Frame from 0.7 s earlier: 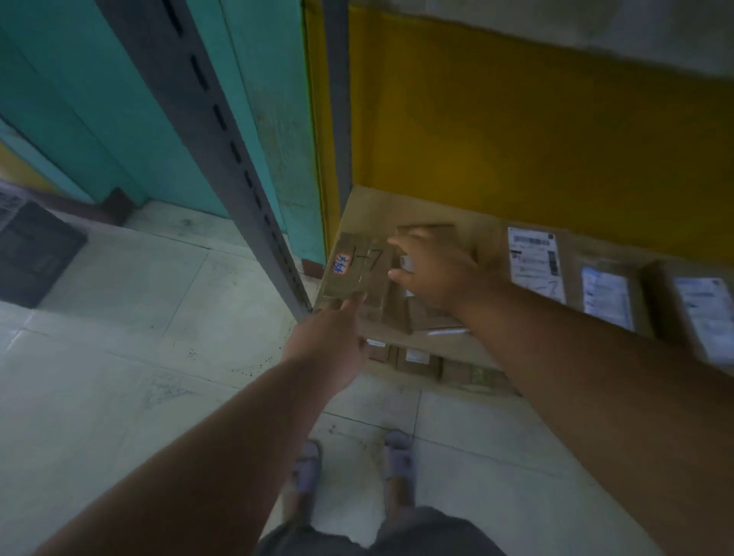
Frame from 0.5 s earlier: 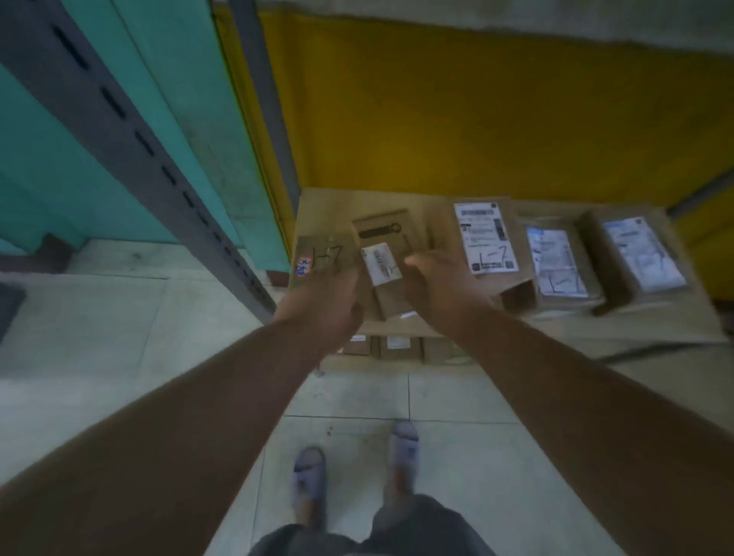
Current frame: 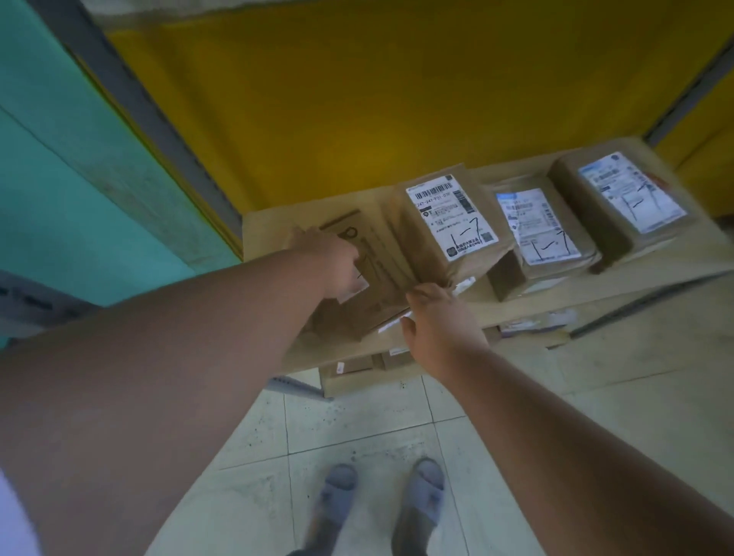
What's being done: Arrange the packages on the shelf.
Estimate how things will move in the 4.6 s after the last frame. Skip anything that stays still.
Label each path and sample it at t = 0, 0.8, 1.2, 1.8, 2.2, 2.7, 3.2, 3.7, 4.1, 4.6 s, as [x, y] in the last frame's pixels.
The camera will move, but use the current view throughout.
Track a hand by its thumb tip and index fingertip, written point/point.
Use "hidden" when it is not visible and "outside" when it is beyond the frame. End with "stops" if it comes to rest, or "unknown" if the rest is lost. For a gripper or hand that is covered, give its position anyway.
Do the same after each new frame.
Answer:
flat brown box with black logo: [365, 273] [360, 278] [360, 282] [352, 253] stops
tall brown box with barcode and QR label: [447, 227] [447, 227] [449, 224] [450, 240] [449, 245] [453, 221] stops
brown box with blue-cornered label: [537, 234] [537, 234] [537, 234] [537, 234] [537, 234] [540, 229] [556, 226] [577, 235] stops
brown box with label and orange mark: [622, 201] [622, 201] [622, 201] [622, 201] [622, 201] [622, 201] [622, 201] [621, 201] [621, 204] [650, 204]
left hand: [359, 282]/[351, 258] [349, 306]/[361, 258] [379, 277]/[378, 231] [438, 231]/[429, 191] [437, 234]/[430, 195] [528, 216]/[521, 179] [544, 236]/[520, 193] [615, 204]/[600, 169] [635, 209]/[605, 175] [663, 222]/[633, 182]
right hand: [406, 315]/[410, 298] [392, 321]/[396, 312] [449, 285]/[455, 264] [471, 280]/[483, 245] [476, 279]/[485, 248] [569, 265]/[568, 236] [590, 255]/[577, 241] [681, 231]/[673, 197] [685, 232]/[675, 209] outside

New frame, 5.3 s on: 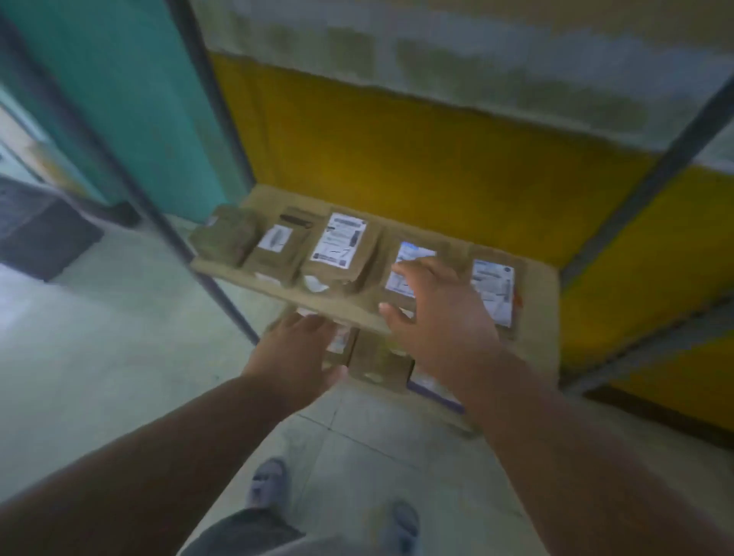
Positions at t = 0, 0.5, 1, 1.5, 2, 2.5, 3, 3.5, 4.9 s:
flat brown box with label and small sticker: [286, 329] [286, 329] [286, 329] [292, 323] [295, 323] [296, 317] stops
flat brown box with white label: [327, 346] [327, 346] [327, 346] [327, 346] [327, 346] [326, 337] [333, 336] [330, 334] [334, 326]
brown box with yellow tape: [381, 361] [381, 361] [381, 361] [381, 361] [381, 361] [381, 361] [381, 361] [381, 361] [373, 349]
left hand: [349, 365]/[342, 328] [168, 384]/[173, 354] [239, 381]/[236, 364] [280, 353]/[278, 334] [275, 350]/[276, 331] [297, 342]/[301, 331] [325, 345]/[333, 327] [320, 340]/[326, 327] [357, 347]/[362, 329]
right hand: [381, 300]/[392, 262] [174, 309]/[193, 284] [249, 338]/[256, 325] [298, 319]/[305, 305] [298, 322]/[304, 304] [319, 349]/[326, 337] [332, 361]/[337, 355] [328, 354]/[330, 353] [380, 372]/[388, 371]

